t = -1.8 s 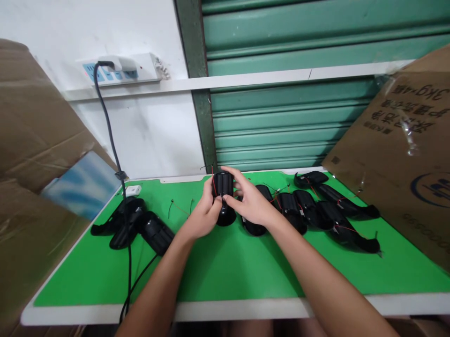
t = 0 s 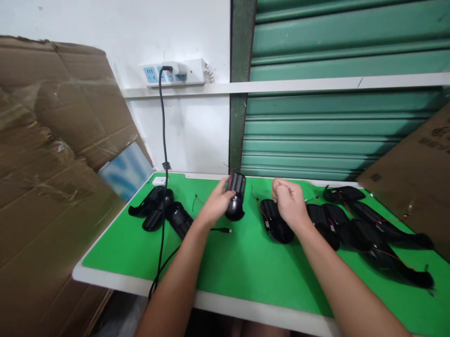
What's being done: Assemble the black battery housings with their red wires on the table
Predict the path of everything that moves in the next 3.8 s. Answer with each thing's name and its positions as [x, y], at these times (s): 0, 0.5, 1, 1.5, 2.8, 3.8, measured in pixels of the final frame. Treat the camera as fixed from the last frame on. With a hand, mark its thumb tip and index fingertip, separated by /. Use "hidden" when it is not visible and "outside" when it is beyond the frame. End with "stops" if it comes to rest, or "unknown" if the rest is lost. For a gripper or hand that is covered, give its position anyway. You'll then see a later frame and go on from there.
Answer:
black battery housing: [236, 196] [251, 234] stops
black battery housing: [179, 220] [179, 220] [179, 220] [183, 225] [245, 185] [244, 198]
thin red and black wire: hidden [265, 191] [252, 175] [267, 174] [288, 175] [276, 198]
left hand: [234, 192]/[233, 177] [242, 204]/[240, 201] [246, 190]/[246, 186] [175, 216]/[196, 205] [249, 196]/[238, 173] [253, 209]/[244, 186]
right hand: [274, 186]/[282, 198] [267, 186]/[283, 200] [251, 187]/[249, 192] [260, 181]/[256, 187] [278, 173]/[279, 172] [251, 191]/[245, 191]

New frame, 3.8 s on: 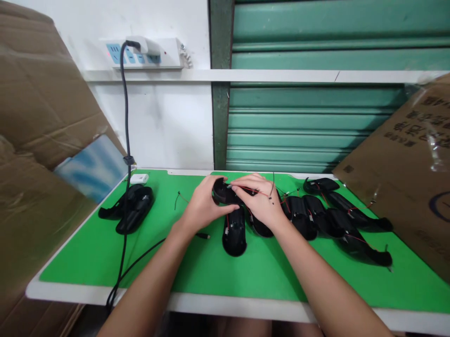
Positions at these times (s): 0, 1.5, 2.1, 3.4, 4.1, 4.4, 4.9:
black battery housing: [228, 194] [228, 196] [231, 192] [225, 189] [226, 188] [228, 199] [223, 212]
thin red and black wire: [259, 192] [252, 200] [254, 194] [231, 182] [231, 187] [231, 198] hidden
left hand: [237, 205]/[227, 181] [235, 206]/[230, 185] [235, 199]/[229, 180] [225, 188]/[227, 182] [223, 187]/[226, 184] [228, 200]/[231, 196] unknown
right hand: [234, 186]/[228, 186] [231, 190]/[228, 192] [235, 188]/[227, 185] [243, 181]/[243, 169] [239, 188]/[239, 187] [236, 192]/[233, 187] [224, 202]/[221, 204]

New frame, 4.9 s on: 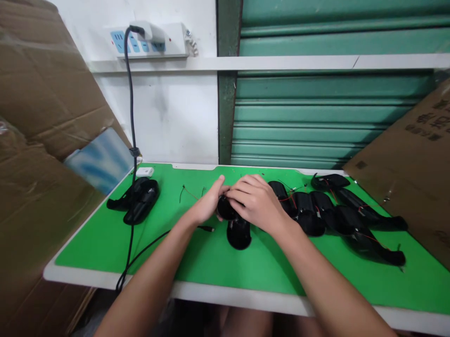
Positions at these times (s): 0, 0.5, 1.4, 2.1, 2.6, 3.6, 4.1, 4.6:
black battery housing: [228, 205] [224, 205] [233, 181] [233, 184] [233, 186] [232, 186] [233, 185] [234, 183]
right hand: [229, 196]/[226, 198] [227, 199]/[224, 201] [243, 173]/[244, 174] [238, 184]/[232, 182] [239, 186]/[240, 169] [239, 187]/[234, 185] [238, 187]/[240, 176] [239, 186]/[241, 174]

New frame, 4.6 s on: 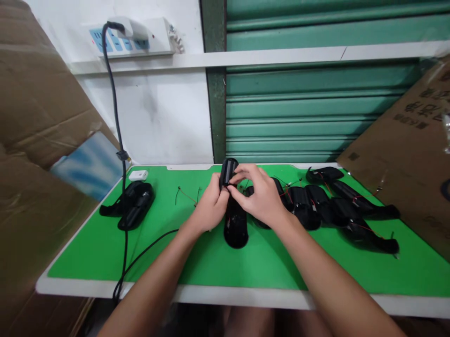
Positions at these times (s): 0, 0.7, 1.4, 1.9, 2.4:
black battery housing: [229, 182] [230, 184] [229, 186] [183, 167] [193, 169]
thin red and black wire: hidden hidden hidden [197, 166] [205, 171]
left hand: [227, 187]/[231, 181] [229, 187]/[233, 177] [226, 184]/[232, 179] [184, 165]/[184, 158] [188, 166]/[194, 163]
right hand: [234, 185]/[234, 173] [233, 189]/[228, 159] [232, 188]/[229, 158] [253, 171]/[250, 154] [253, 172]/[246, 177]

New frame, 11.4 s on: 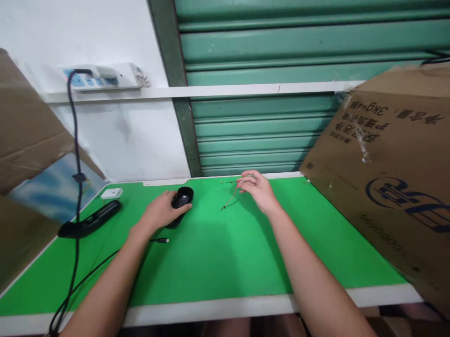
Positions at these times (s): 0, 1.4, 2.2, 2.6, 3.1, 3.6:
black battery housing: [180, 206] [211, 206] [220, 199] [219, 201] [221, 205] [218, 207]
thin red and black wire: [234, 198] [237, 185] [244, 194] [239, 187] [225, 196] [223, 200]
left hand: [192, 204]/[182, 196] [210, 197]/[222, 198] [223, 206]/[220, 187] [221, 213]/[217, 192] [222, 218]/[219, 197] [225, 219]/[222, 194]
right hand: [238, 184]/[238, 177] [228, 188]/[228, 183] [236, 183]/[234, 178] [231, 186]/[230, 182] [227, 196]/[219, 196] [224, 201]/[221, 202]

